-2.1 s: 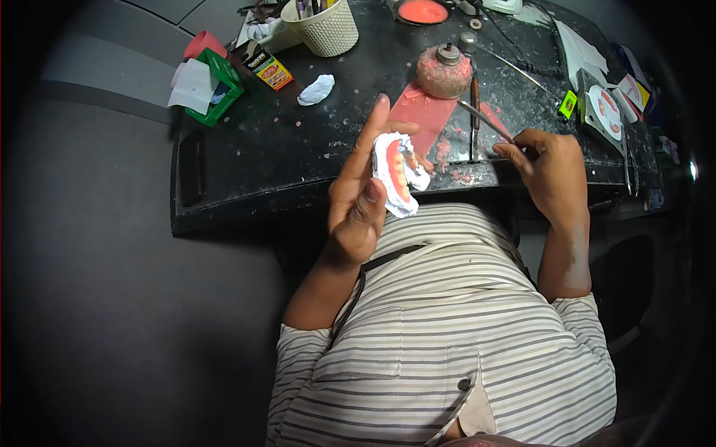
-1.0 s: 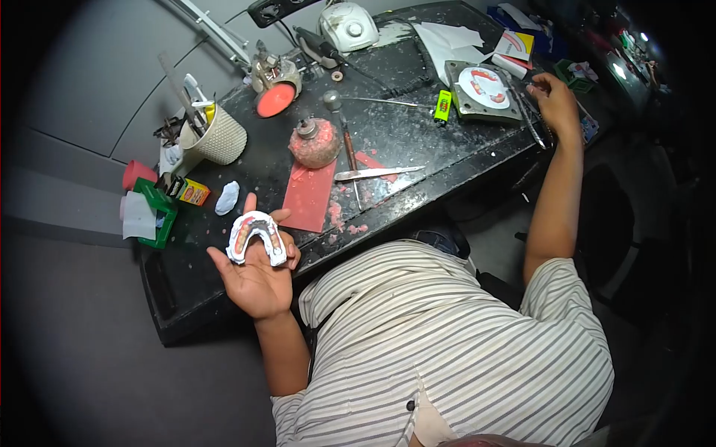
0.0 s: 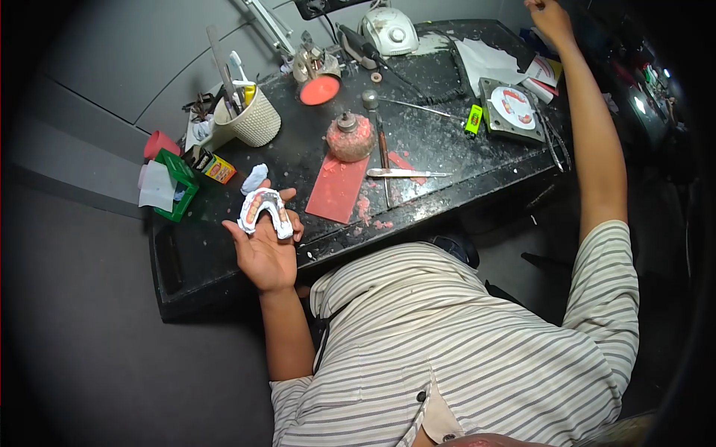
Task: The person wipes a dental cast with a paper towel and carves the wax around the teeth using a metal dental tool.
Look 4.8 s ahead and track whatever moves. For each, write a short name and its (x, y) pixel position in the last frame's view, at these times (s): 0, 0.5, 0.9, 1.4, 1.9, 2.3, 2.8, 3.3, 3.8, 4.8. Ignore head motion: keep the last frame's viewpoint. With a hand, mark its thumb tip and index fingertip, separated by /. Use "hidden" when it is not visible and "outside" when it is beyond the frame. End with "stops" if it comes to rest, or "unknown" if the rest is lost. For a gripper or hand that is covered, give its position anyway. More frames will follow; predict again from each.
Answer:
white dental cast with pink wax and teeth: (265, 211) (272, 205) (270, 188) (266, 170) (273, 142) (270, 154) (291, 161) (296, 163) (287, 165) (273, 175)
white paper towel: (484, 63) (515, 31) (455, 154) (433, 171) (420, 171) (387, 101) (386, 110) hidden hidden (435, 160)
wax-covered glass spirit lamp: (350, 136) (350, 136) (350, 136) (348, 141) (342, 145) (338, 147) (341, 166) (343, 170) (346, 181) (354, 151)
left hand: (218, 222)/(265, 181) (234, 224)/(262, 177) (227, 201)/(258, 158) (269, 186)/(236, 154) (294, 159)/(246, 125) (295, 174)/(236, 136) (317, 184)/(254, 136) (323, 190)/(259, 139) (312, 189)/(252, 144) (298, 198)/(238, 156)
right hand: (537, 4)/(530, 6) (542, 3)/(541, 6) (410, 138)/(405, 107) (367, 158)/(375, 124) (371, 165)/(365, 131) (362, 162)/(355, 116) (363, 185)/(357, 136) (365, 190)/(359, 140) (371, 198)/(359, 151) (466, 224)/(471, 201)

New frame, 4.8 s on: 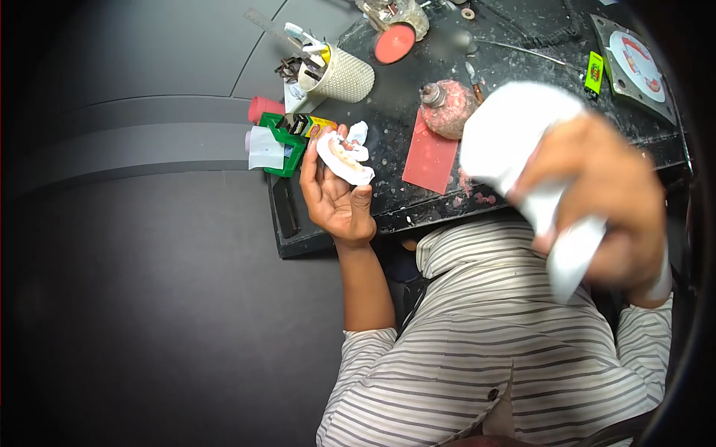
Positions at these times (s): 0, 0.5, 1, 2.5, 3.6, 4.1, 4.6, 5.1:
white dental cast with pink wax and teeth: (345, 158) (387, 101) (403, 91) (395, 149) (402, 94) (433, 214) (406, 148) (379, 94)
white paper towel: (524, 151) (501, 299) (509, 285) (516, 310) (547, 279) (543, 202) (474, 192) (516, 219)
left hand: (369, 183)/(308, 140) (406, 126)/(362, 83) (419, 114)/(380, 72) (404, 177)/(363, 127) (416, 120)/(378, 80) (432, 248)/(408, 178) (459, 266)/(427, 180) (401, 118)/(344, 80)
right hand: (546, 254)/(560, 224) (539, 334)/(513, 327) (542, 297)/(522, 299) (522, 345)/(516, 328) (540, 306)/(571, 278) (566, 208)/(564, 198) (482, 293)/(466, 231) (546, 246)/(529, 245)

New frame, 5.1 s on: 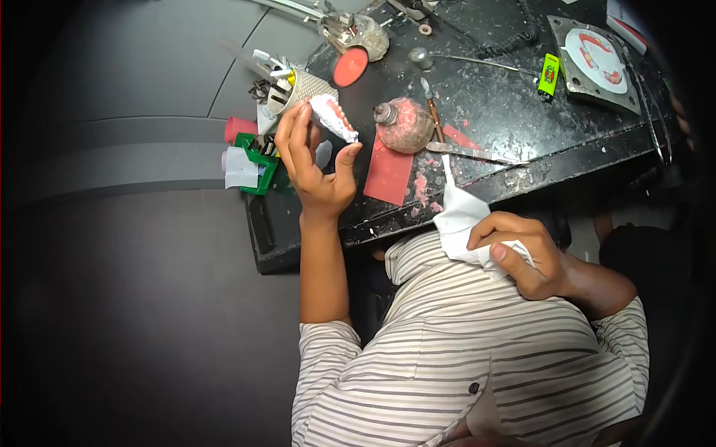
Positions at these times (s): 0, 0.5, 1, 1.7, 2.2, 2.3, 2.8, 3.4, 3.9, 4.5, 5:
white dental cast with pink wax and teeth: (333, 117) (348, 105) (351, 218) (337, 159) (327, 117) (340, 103) (335, 175) (329, 140) (325, 111) (353, 109) (350, 212)
white paper towel: (467, 223) (466, 233) (479, 181) (413, 217) (425, 251) (427, 248) (442, 234) (410, 214) (463, 250) (464, 240) (512, 199)
left hand: (354, 138)/(301, 106) (367, 124)/(336, 99) (340, 237)/(335, 196) (369, 267)/(361, 199) (353, 137)/(298, 111) (360, 126)/(316, 97) (349, 198)/(312, 169) (374, 285)/(353, 213) (347, 132)/(296, 103) (368, 132)/(339, 103) (349, 245)/(320, 188)
right hand: (497, 247)/(482, 247) (489, 252)/(481, 254) (542, 201)/(520, 185) (419, 308)/(391, 256) (449, 268)/(423, 259) (451, 266)/(428, 258) (458, 232)/(449, 231) (418, 316)/(391, 276) (499, 260)/(471, 255) (501, 243)/(488, 253) (542, 224)/(512, 236)

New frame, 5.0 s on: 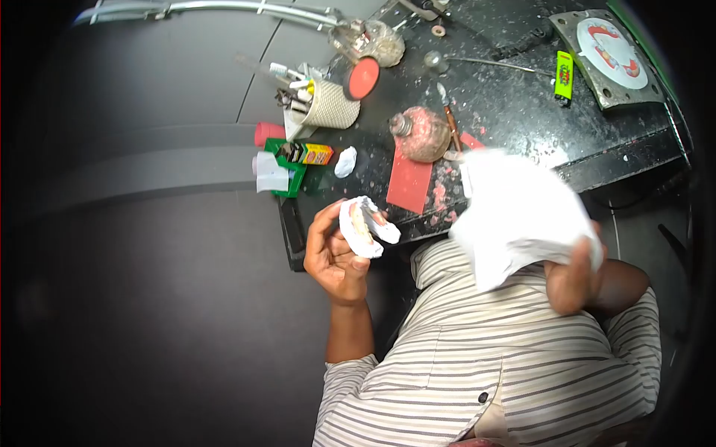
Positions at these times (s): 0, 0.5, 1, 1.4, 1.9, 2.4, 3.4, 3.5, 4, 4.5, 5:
white dental cast with pink wax and teeth: (365, 226) (354, 168) (344, 118) (357, 113) (358, 156) (356, 143) (353, 113) (358, 112) (341, 152) (349, 169) (360, 193)
white paper towel: (524, 215) (430, 233) (472, 240) (471, 237) (470, 237) (421, 216) (474, 217) (473, 217) (474, 221) (446, 223) (450, 179)
left hand: (361, 259)/(338, 201) (400, 297)/(361, 219) (367, 138)/(317, 111) (378, 131)/(332, 108) (371, 173)/(342, 152) (394, 284)/(373, 223) (374, 129)/(337, 112) (376, 130)/(344, 113) (354, 166)/(323, 152) (394, 266)/(377, 209) (390, 218)/(328, 188)
right hand: (551, 243)/(523, 252) (442, 323)/(419, 284) (503, 265)/(482, 256) (506, 259)/(482, 250) (504, 257)/(483, 255) (438, 325)/(400, 256) (498, 252)/(479, 248) (497, 251)/(480, 249) (502, 248)/(485, 248) (439, 305)/(416, 271) (456, 247)/(446, 218)

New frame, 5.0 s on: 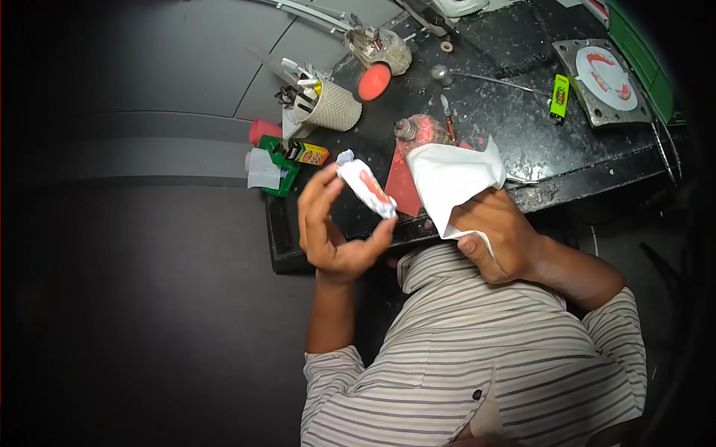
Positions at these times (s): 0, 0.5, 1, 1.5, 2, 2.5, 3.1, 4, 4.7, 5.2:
white dental cast with pink wax and teeth: (367, 188) (358, 111) (372, 125) (369, 205) (402, 230) (382, 248) (377, 256) (373, 243) (358, 248) (340, 247)
white paper towel: (452, 181) (461, 179) (460, 179) (446, 206) (446, 165) (466, 156) (496, 123) (497, 121) (506, 110) (460, 166)
left hand: (392, 214)/(337, 179) (376, 132)/(338, 108) (380, 143)/(365, 123) (363, 231)/(343, 186) (408, 268)/(379, 203) (367, 304)/(346, 206) (353, 322)/(359, 220) (327, 274)/(365, 203) (301, 263)/(359, 215) (294, 253)/(342, 207)
right hand: (456, 245)/(445, 218) (464, 245)/(449, 210) (464, 247)/(449, 211) (454, 285)/(444, 250) (447, 234)/(442, 212) (511, 188)/(487, 146) (562, 141)/(532, 110) (555, 133)/(529, 101) (546, 102)/(546, 82) (558, 92)/(575, 50)

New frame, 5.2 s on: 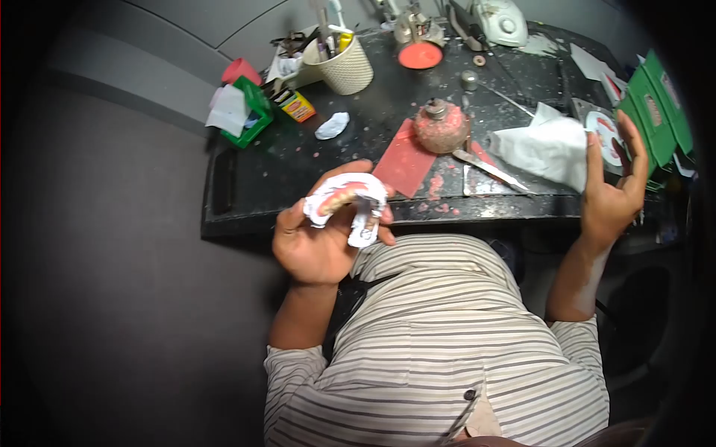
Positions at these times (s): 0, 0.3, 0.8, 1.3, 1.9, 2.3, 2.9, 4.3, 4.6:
white dental cast with pink wax and teeth: (349, 205) (357, 223) (378, 241) (394, 231) (386, 229) (382, 210) (387, 220) (381, 233) (381, 233)
flat metal wax carving tool: (490, 171) (487, 167) (571, 146) (515, 283) (485, 306) (515, 211) (506, 271) (476, 284) (476, 282)
white paper towel: (545, 150) (526, 159) stops
left hand: (287, 198)/(361, 159) (308, 235)/(386, 184) (418, 260)/(364, 223) (419, 240)/(367, 225) (422, 252)/(361, 221) (409, 223)/(361, 196) (416, 234)/(370, 206) (421, 258)/(369, 215) (420, 255)/(370, 214)
right hand: (594, 133)/(618, 115) (509, 191)/(512, 173) (560, 149)/(558, 149) (456, 278)/(472, 246) (422, 290)/(418, 261) (485, 223)/(459, 207) (430, 241)/(430, 221) (415, 263)/(406, 238) (411, 258)/(407, 236)

